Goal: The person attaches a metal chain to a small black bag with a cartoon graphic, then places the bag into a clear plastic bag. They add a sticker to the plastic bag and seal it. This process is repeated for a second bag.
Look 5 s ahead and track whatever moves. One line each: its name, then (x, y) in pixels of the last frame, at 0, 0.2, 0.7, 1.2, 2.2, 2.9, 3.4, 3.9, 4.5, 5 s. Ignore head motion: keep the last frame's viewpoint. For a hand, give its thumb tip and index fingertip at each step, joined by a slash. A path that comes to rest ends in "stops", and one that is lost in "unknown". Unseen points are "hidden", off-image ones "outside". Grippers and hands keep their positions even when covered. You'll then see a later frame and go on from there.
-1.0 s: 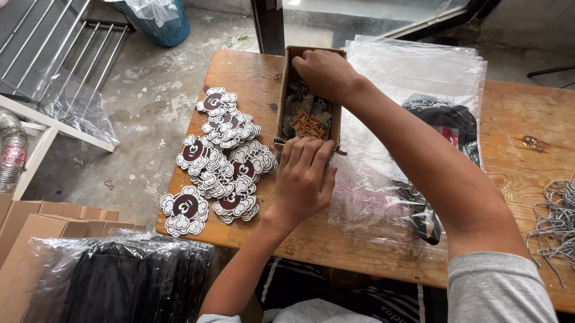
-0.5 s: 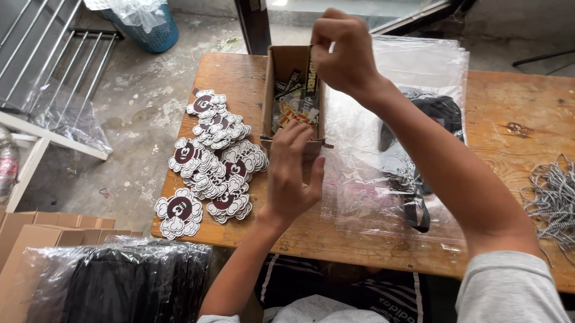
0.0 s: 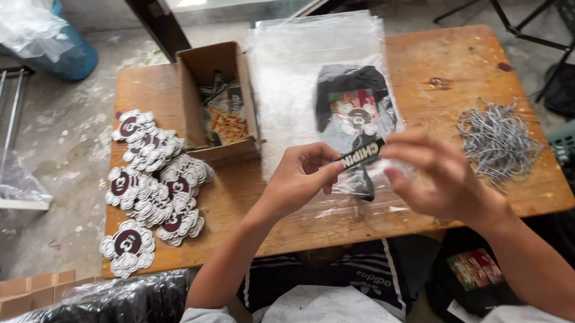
black sticker with white lettering: (361, 154) (399, 184) (393, 225) (372, 138) (353, 104) (353, 104) (353, 104) (353, 104) (353, 104) (356, 90)
clear plastic bag: (325, 112) (325, 112) (334, 113) (334, 110) (332, 113) (329, 110) (328, 105) (328, 106) (327, 105) (333, 87)
left hand: (344, 165)/(340, 171) (375, 190)/(371, 196) (331, 187)/(340, 178) (361, 166)/(368, 166) (312, 214)/(314, 186) (283, 195)/(302, 176) (289, 145)/(289, 148) (292, 170)/(279, 136) (340, 168)/(359, 144) (346, 144)/(355, 127)
right hand: (384, 174)/(388, 154) (421, 185)/(420, 179) (420, 236)/(416, 219) (360, 164)/(370, 126) (411, 223)/(411, 208) (422, 169)/(410, 167) (406, 128)/(402, 141) (402, 127)/(399, 140) (402, 128)/(399, 139) (361, 135)/(361, 118)

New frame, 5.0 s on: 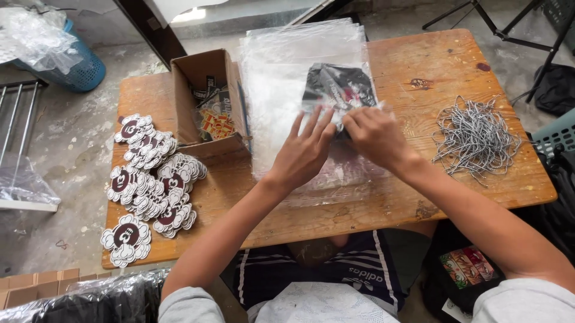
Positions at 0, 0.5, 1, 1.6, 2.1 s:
small black bag with cartoon graphic: (340, 100) (367, 98) (117, 320) outside outside
clear plastic bag: (319, 92) (382, 67) (120, 274) outside outside
left hand: (328, 141)/(334, 125) (270, 151)/(244, 118) outside outside outside
right hand: (345, 135)/(344, 118) (418, 97)/(429, 99) (186, 239)/(176, 233) outside/(48, 295) outside

